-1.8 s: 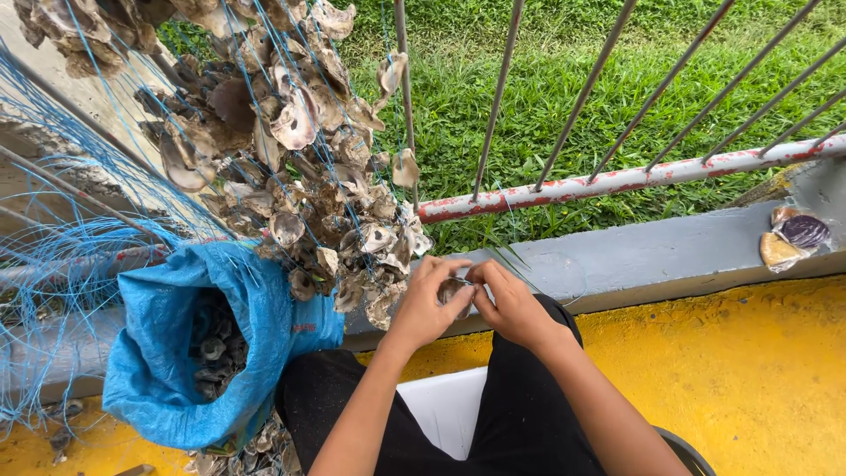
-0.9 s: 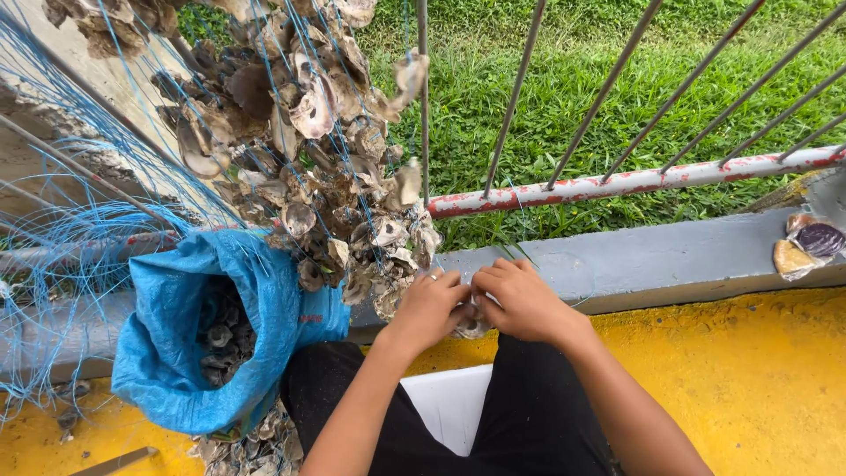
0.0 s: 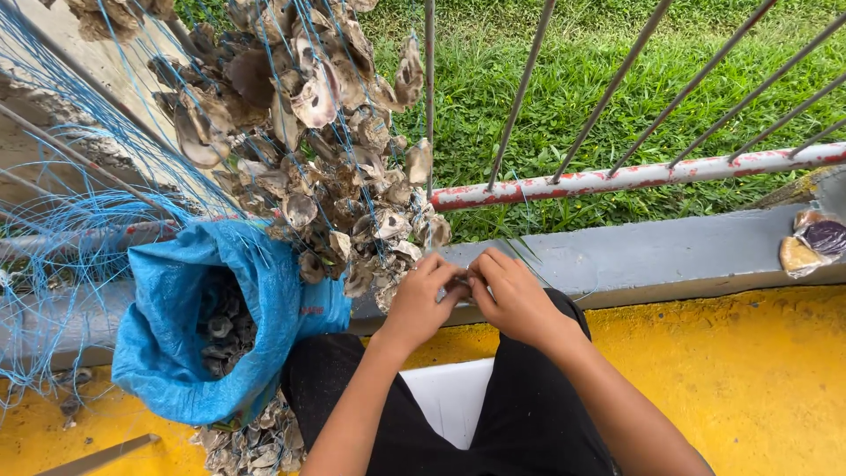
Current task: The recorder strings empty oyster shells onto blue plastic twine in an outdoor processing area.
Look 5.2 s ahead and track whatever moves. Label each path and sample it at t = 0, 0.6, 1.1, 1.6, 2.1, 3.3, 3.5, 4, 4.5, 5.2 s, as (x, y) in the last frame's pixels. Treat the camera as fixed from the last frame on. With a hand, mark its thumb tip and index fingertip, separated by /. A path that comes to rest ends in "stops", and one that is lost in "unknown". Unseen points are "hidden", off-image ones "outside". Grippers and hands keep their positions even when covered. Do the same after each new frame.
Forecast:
grey-brown oyster shell: (460, 287) (474, 264) (488, 243) (482, 272) (472, 289) (467, 303) (467, 292) (467, 271) (471, 292) (469, 299)
blue twine strung with shells: (418, 130) (421, 132) (445, 135) (416, 142) (420, 136) (432, 145) (428, 138) (431, 140) (428, 143) (434, 146)
left hand: (463, 291)/(461, 277) (467, 279)/(462, 268) (471, 270)/(462, 257) (455, 249)/(448, 254) (471, 270)/(471, 268) (468, 280)/(466, 282) (468, 276)/(463, 276) (470, 276)/(466, 267) (468, 277)/(463, 270) (463, 273)/(464, 278)
right hand: (472, 285)/(476, 280) (480, 283)/(476, 275) (517, 249)/(516, 242) (508, 261)/(505, 253) (493, 279)/(484, 265) (483, 280)/(475, 267) (480, 274)/(479, 268) (480, 268)/(480, 270) (479, 270)/(479, 268) (478, 277)/(474, 265)

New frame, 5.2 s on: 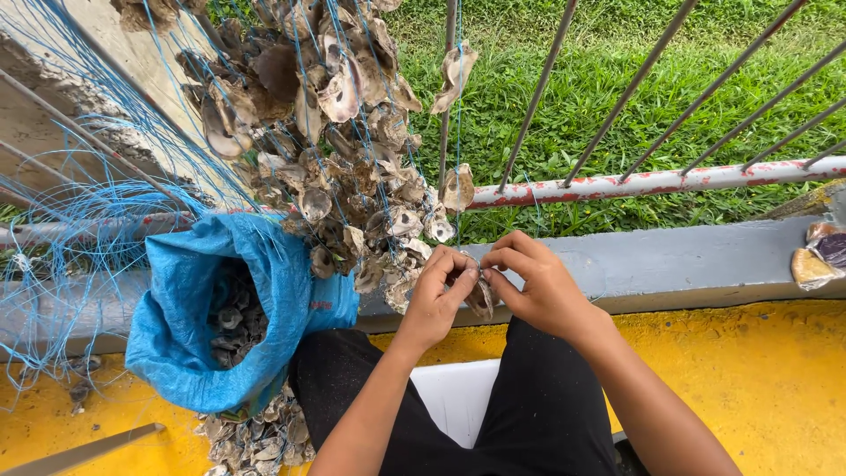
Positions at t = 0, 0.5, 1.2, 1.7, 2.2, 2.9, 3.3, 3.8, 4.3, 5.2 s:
grey-brown oyster shell: (481, 295) (479, 291) (461, 322) hidden hidden (433, 235) (433, 235) hidden hidden hidden
blue twine strung with shells: (459, 139) (439, 139) (430, 143) (438, 155) (447, 133) (432, 100) stops
length of blue plastic twine: hidden hidden hidden hidden hidden hidden outside (462, 107) (395, 333) (397, 342)
left hand: (473, 271)/(473, 277) (465, 279)/(461, 276) (449, 296)/(444, 296) (451, 316)/(450, 311) (450, 325)/(455, 310) (341, 341)/(339, 336) (362, 339)/(358, 331) (393, 337)/(396, 304) (343, 336)/(359, 345) (367, 338)/(365, 338)
right hand: (488, 276)/(484, 263) (494, 273)/(497, 264) (456, 317)/(458, 296) (452, 333)/(457, 325) (457, 318)/(452, 305) outside outside (439, 264)/(427, 259) (460, 339)/(454, 327) (421, 351)/(421, 348)

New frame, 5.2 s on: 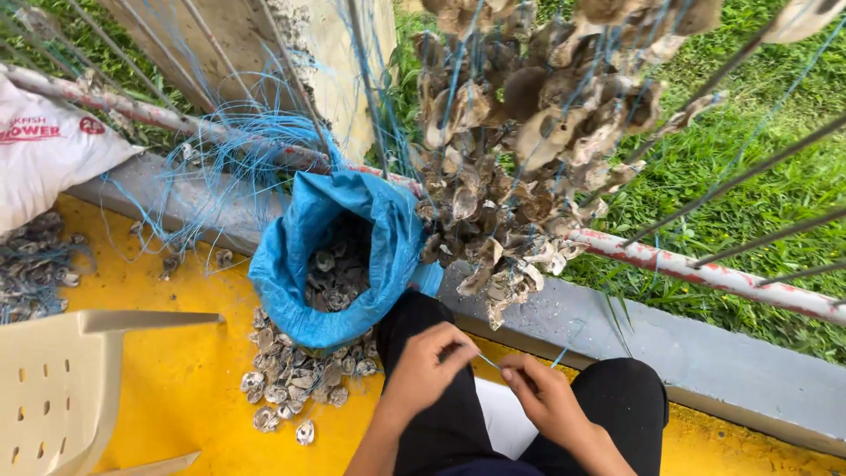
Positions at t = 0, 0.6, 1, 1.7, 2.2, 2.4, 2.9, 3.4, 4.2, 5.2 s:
length of blue plastic twine: (489, 361) (601, 358) (638, 375) (648, 364) (660, 360) (742, 239) (635, 276) (669, 263) (634, 294) hidden
brownish oyster shell: hidden hidden hidden hidden hidden (334, 219) (529, 251) (578, 292) (649, 342) (758, 65)
left hand: (470, 349)/(466, 348) (342, 252)/(339, 248) (348, 246)/(346, 243) (366, 241)/(366, 218) (337, 246)/(337, 233) (327, 227)/(321, 223) (517, 237)/(516, 229) (585, 275)/(595, 267) (664, 344)/(662, 309) (763, 62)/(782, 6)
right hand: (506, 376)/(504, 372) (520, 377)/(519, 371) (543, 393)/(540, 389) (548, 394)/(546, 390) (553, 387)/(551, 381) (573, 366)/(573, 356) (645, 311)/(645, 297) (647, 322)/(648, 309) (661, 321)/(659, 317) unknown

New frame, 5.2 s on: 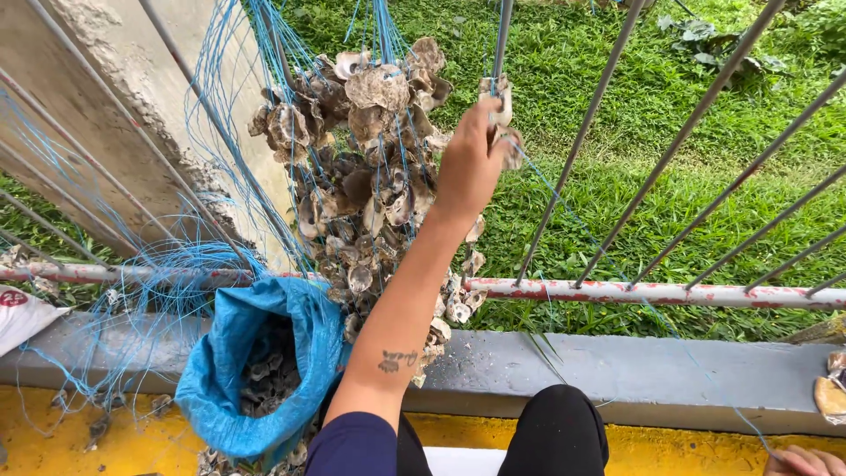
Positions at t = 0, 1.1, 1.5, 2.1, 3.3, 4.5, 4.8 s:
length of blue plastic twine: hidden (648, 262) (669, 68) (536, 71) (524, 32) (507, 170) (513, 179)
brownish oyster shell: (506, 143) (496, 118) (511, 104) (507, 92) (519, 84) (511, 85) (517, 93)
left hand: (509, 141)/(500, 111) (507, 114)/(487, 78) (516, 101)/(502, 66) (516, 79)/(502, 77) (525, 68)/(518, 52) (519, 66)/(506, 58) (527, 78)/(512, 68)

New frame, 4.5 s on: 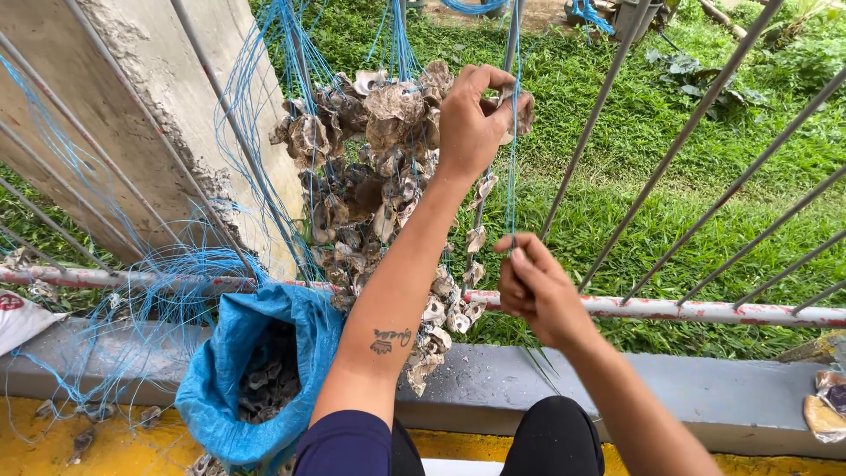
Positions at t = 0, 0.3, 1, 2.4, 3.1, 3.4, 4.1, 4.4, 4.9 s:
length of blue plastic twine: (513, 192) (518, 201) (531, 226) (535, 245) (517, 338) (530, 250) (655, 371) (636, 364) (533, 303)
left hand: (526, 96)/(513, 88) (533, 107)/(519, 98) (535, 109)/(524, 100) (509, 308)/(502, 309) (458, 332)/(458, 335) (280, 344)/(286, 344) (302, 335)/(292, 325) (298, 345)/(292, 329) (264, 378)/(269, 362)
right hand: (519, 251)/(501, 248) (525, 285)/(507, 281) (546, 338)/(532, 341) (518, 338)/(516, 330) (619, 315)/(609, 319) (597, 336)/(582, 331) (661, 358)/(649, 365) (646, 356)/(631, 360) (642, 347)/(614, 355)

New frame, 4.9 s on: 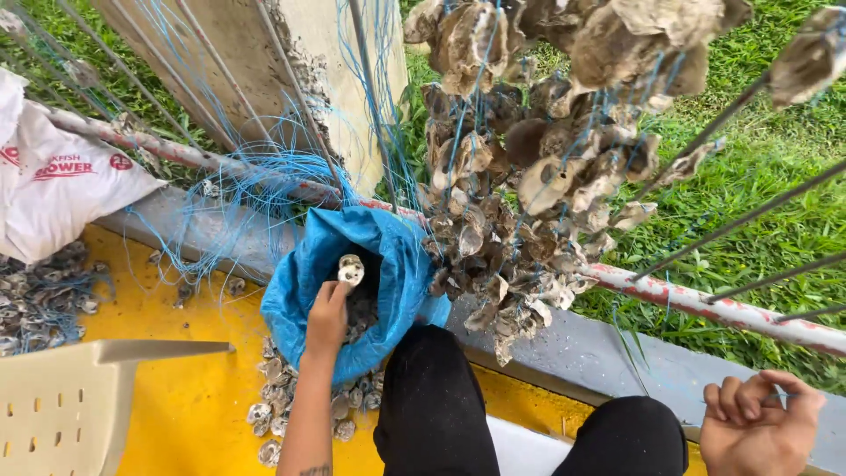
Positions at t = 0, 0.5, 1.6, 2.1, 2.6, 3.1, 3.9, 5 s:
length of blue plastic twine: (669, 297) (660, 324) (678, 365) (673, 367) (717, 419) (675, 337) (723, 427) (684, 301)
white oyster shell with hole: (350, 270) (495, 288) (660, 305) (652, 312) (695, 374) (693, 400) (644, 385) (659, 274)
left hand: (343, 294)/(350, 281) (476, 307)/(476, 302) (613, 309)/(614, 302) (619, 323)/(616, 317) (659, 389)/(660, 382) (664, 425)/(679, 411) (642, 378)/(656, 368) (671, 277)/(679, 258)
right hand: (822, 403)/(769, 396) (746, 413)/(722, 391) (689, 425)/(703, 444) (682, 421)/(691, 435) (691, 412)/(724, 386) (697, 401)/(682, 397) outside (675, 308)/(690, 286)

